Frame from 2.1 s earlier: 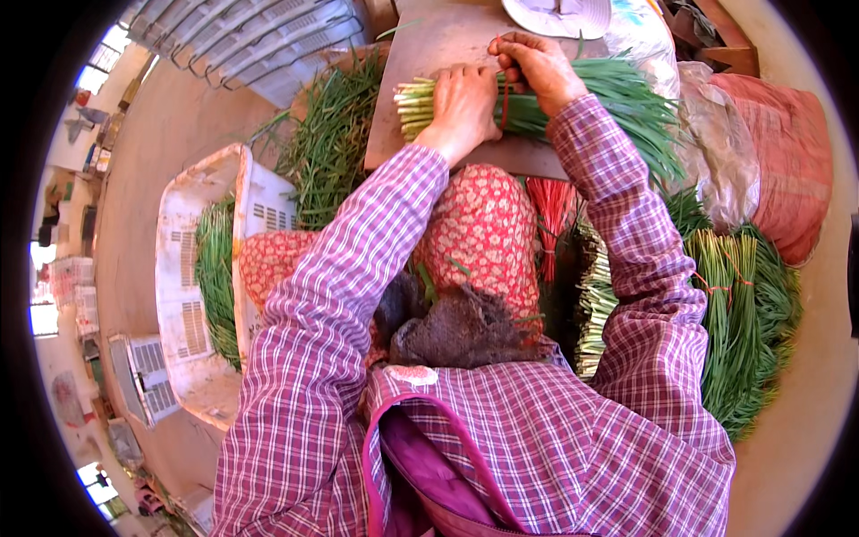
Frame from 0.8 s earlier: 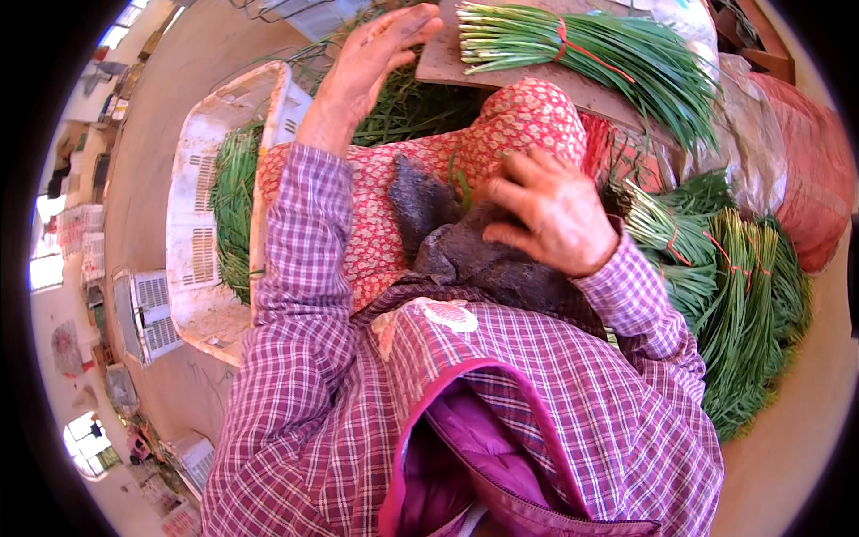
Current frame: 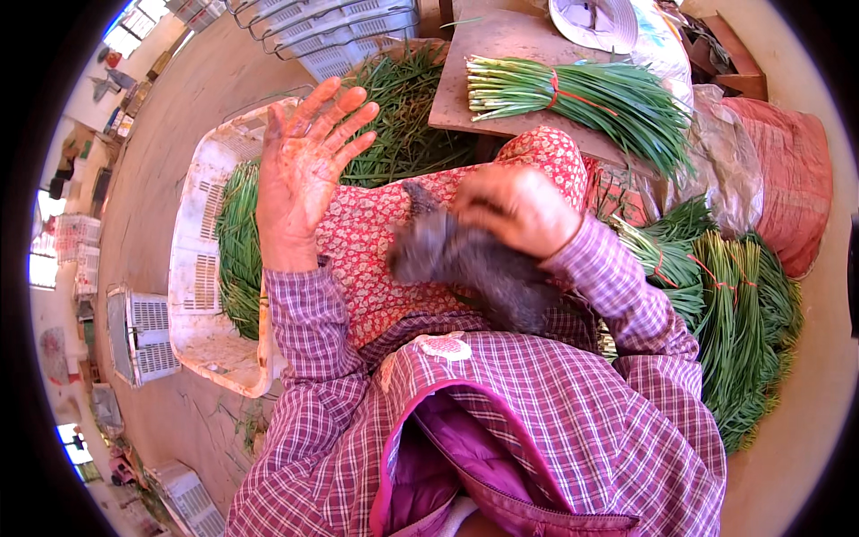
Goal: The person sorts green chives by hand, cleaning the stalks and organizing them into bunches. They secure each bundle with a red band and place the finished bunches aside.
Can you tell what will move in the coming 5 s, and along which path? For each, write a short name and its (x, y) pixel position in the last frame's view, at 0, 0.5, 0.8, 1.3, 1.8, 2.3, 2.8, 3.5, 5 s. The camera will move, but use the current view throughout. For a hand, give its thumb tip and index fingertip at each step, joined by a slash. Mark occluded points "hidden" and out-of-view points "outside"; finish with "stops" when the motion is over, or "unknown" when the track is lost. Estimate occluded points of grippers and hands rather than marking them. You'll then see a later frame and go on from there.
chive bundle tied with a red band: (577, 91) (577, 91) (577, 91) (577, 91) (577, 91) (577, 91) (577, 91) (577, 91) (643, 94)
dark gray cloth: (476, 262) (459, 61) (394, 102) (368, 138) (349, 112) (345, 116) (501, 97) (357, 55) (543, 75)
left hand: (266, 106)/(341, 87) (337, 134)/(363, 119) (368, 120)/(388, 111) (346, 122)/(372, 106) (347, 122)/(378, 94) (373, 116)/(383, 99) (502, 74)/(509, 45) (343, 52)/(347, 47) (553, 101)/(576, 44)
right hand: (468, 217)/(468, 207) (464, 5)/(451, 9) (361, 68)/(359, 62) (379, 99)/(380, 71) (353, 114)/(358, 89) (383, 215)/(386, 167) (601, 84)/(593, 78) (614, 73)/(604, 65) (690, 162)/(674, 153)

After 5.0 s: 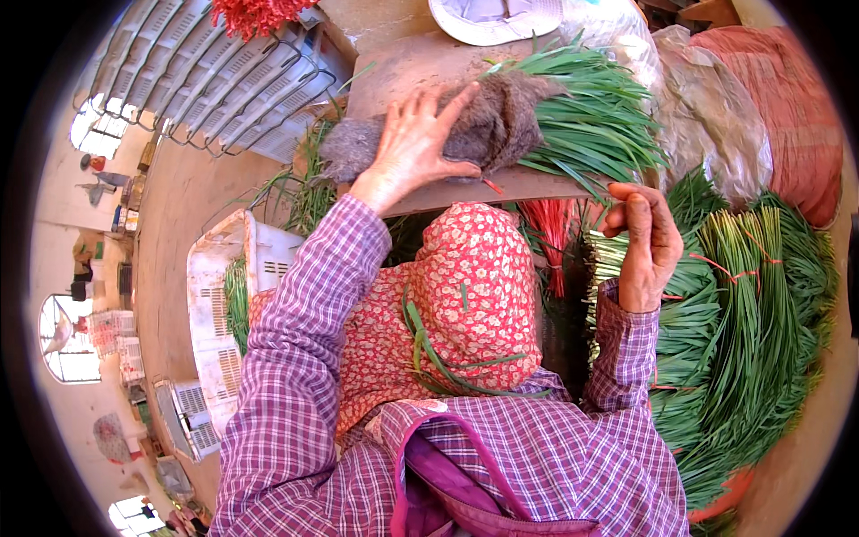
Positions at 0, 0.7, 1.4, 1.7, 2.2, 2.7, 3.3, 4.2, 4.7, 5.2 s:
chive bundle tied with a red band: (557, 118) (461, 89) (330, 150) (344, 157) (371, 197) (375, 205) (387, 200) (391, 199) (399, 220) (385, 206)
dark gray cloth: (450, 132) (373, 110) (290, 245) (320, 256) (353, 277) (358, 274) (366, 269) stops
left hand: (468, 158)/(467, 82) (369, 121)/(383, 117) (285, 265)/(310, 233) (306, 254)/(334, 229) (347, 275)/(376, 254) (355, 275)/(379, 248) (363, 273)/(384, 245) stops
right hand: (635, 196)/(613, 188) (522, 162)/(505, 154) (342, 108)/(332, 111) (338, 108)/(335, 123) (344, 176)/(350, 167) (368, 197)/(366, 179) (372, 148)/(377, 141) (293, 162)/(300, 154) (245, 199)/(240, 189) (346, 178)/(352, 169)

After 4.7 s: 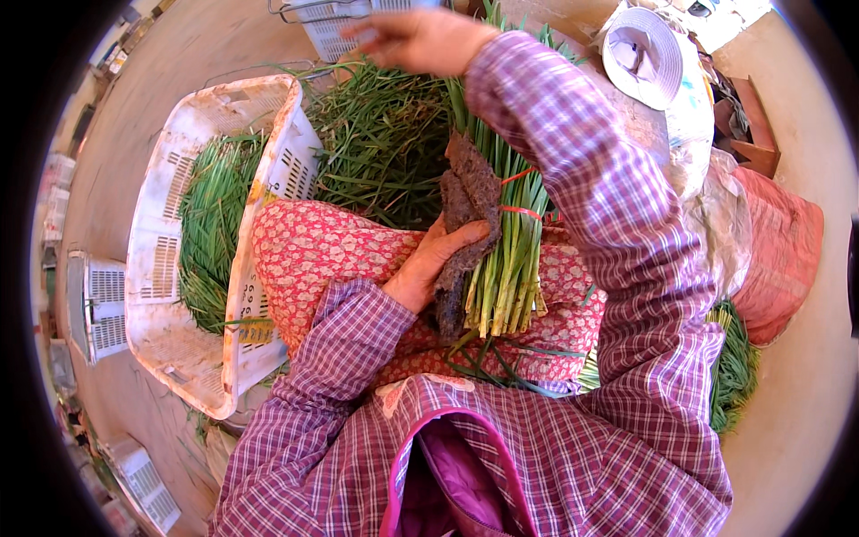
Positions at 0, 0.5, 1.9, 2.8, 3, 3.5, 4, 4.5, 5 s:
chive bundle tied with a red band: (513, 188) (506, 167) (505, 167) (553, 177) (538, 82) (482, 158) (439, 157) (345, 59) (343, 48)
dark gray cloth: (466, 222) (464, 224) (454, 222) (485, 235) (530, 263) (540, 218) (593, 93) (429, 182) (539, 168)
left hand: (484, 229)/(485, 205) (480, 226)/(484, 202) (462, 218)/(470, 203) (438, 184)/(480, 189) (423, 174)/(455, 179) (461, 176)/(478, 164) (386, 132)/(435, 134) (328, 61)/(347, 51) (266, 65)/(329, 29)
right hand: (366, 60)/(357, 45) (527, 125)/(530, 120) (505, 29)/(491, 26) (481, 252)/(502, 235) (544, 305)/(547, 273) (523, 245)/(530, 217) (622, 38)/(623, 35) (403, 229)/(414, 184) (574, 132)/(553, 65)

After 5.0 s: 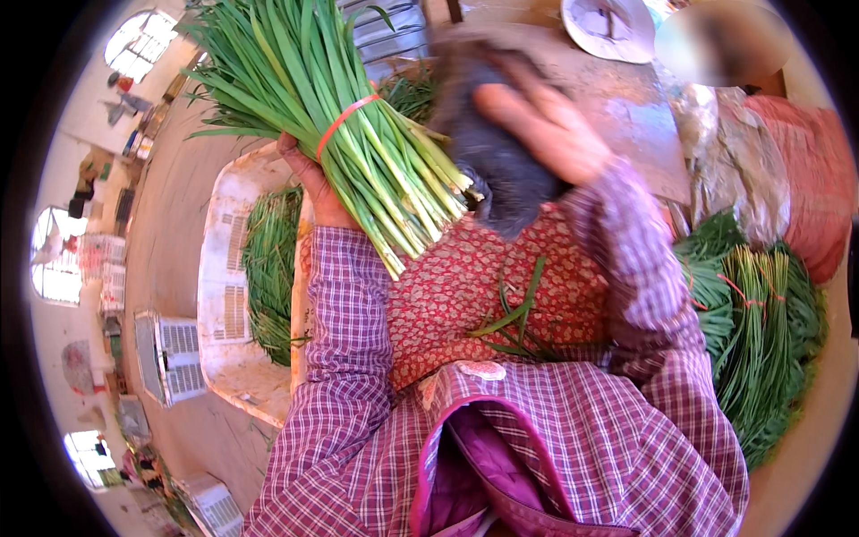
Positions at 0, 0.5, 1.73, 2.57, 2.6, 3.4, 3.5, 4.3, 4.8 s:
chive bundle tied with a red band: (329, 101) (338, 90) (332, 53) (285, 75) (288, 74) (323, 71) (323, 73) (329, 68) (290, 83)
dark gray cloth: (494, 141) (500, 293) (518, 306) stops
single chive leaf: hidden hidden hidden hidden hidden hidden hidden (390, 49) (420, 29)
left hand: (276, 127)/(315, 90) (283, 107)/(319, 74) (285, 51)/(306, 34) (250, 88)/(283, 55) (254, 86)/(287, 53) (277, 69)/(295, 54) (281, 70)/(296, 57) (275, 69)/(304, 48) (246, 97)/(277, 62)
right hand: (476, 98)/(468, 57) (522, 361)/(527, 317) (474, 77)/(483, 88) (411, 71)/(433, 57) (388, 67)/(413, 50) (394, 59)/(408, 54) (417, 66)/(426, 62) (408, 44)/(403, 46) outside

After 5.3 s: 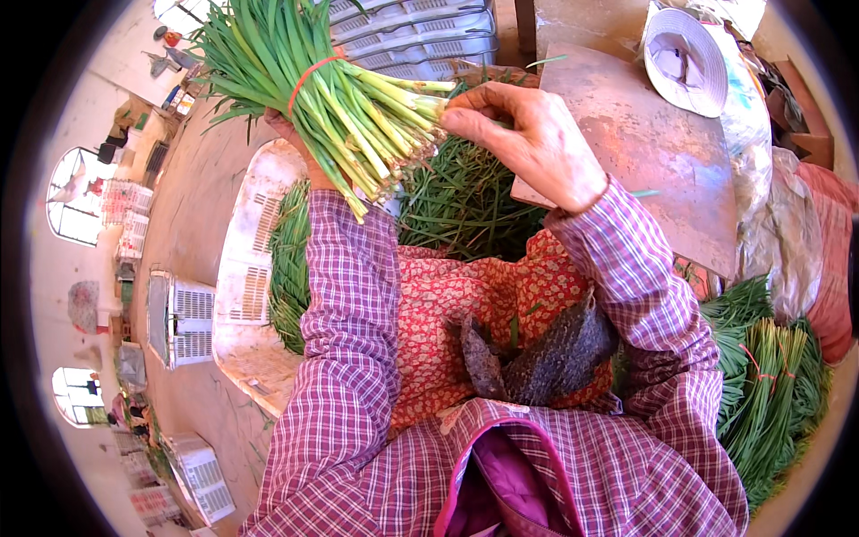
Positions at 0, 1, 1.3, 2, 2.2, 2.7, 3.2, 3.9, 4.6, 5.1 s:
chive bundle tied with a red band: (315, 83) (307, 80) (323, 78) (320, 93) (332, 88) (314, 88) (331, 8) (775, 295) (814, 420) (756, 441)
left hand: (258, 101)/(295, 56) (258, 109)/(291, 61) (277, 93)/(305, 48) (280, 109)/(301, 85) (298, 94)/(301, 77) (273, 94)/(302, 70) (302, 18)/(326, 3) (798, 355)/(838, 353) (796, 327)/(825, 293) (726, 165)/(720, 136)
right hand: (453, 121)/(463, 106) (438, 114)/(451, 110) (469, 96)/(481, 88) (497, 158)/(510, 146) (425, 98)/(453, 94) (463, 293)/(479, 271) (718, 343)/(731, 292) (784, 360)/(790, 312) unknown

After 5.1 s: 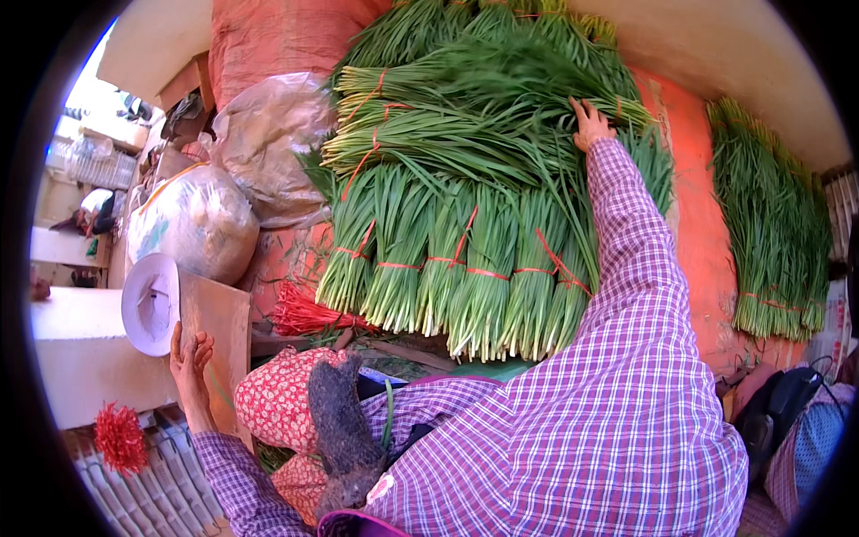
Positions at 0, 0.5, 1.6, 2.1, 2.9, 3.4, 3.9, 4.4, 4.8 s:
chive bundle tied with a red band: (523, 78) (461, 69) (461, 69) (461, 69) hidden hidden hidden hidden hidden
red band: hidden hidden hidden (166, 303) (198, 469) stops
left hand: (190, 340)/(180, 324) (259, 422)/(222, 399) (289, 451)/(285, 446) (326, 432)/(334, 433) outside outside (304, 492)/(302, 515) (309, 485)/(299, 501) (307, 480)/(302, 488)
right hand: (581, 134)/(571, 100) (427, 176)/(414, 160) (311, 257)/(315, 252) (220, 209)/(218, 208) (166, 330)/(168, 324) (207, 452)/(207, 448) (247, 496)/(247, 492) (263, 495)/(264, 494) (270, 495)/(270, 494)

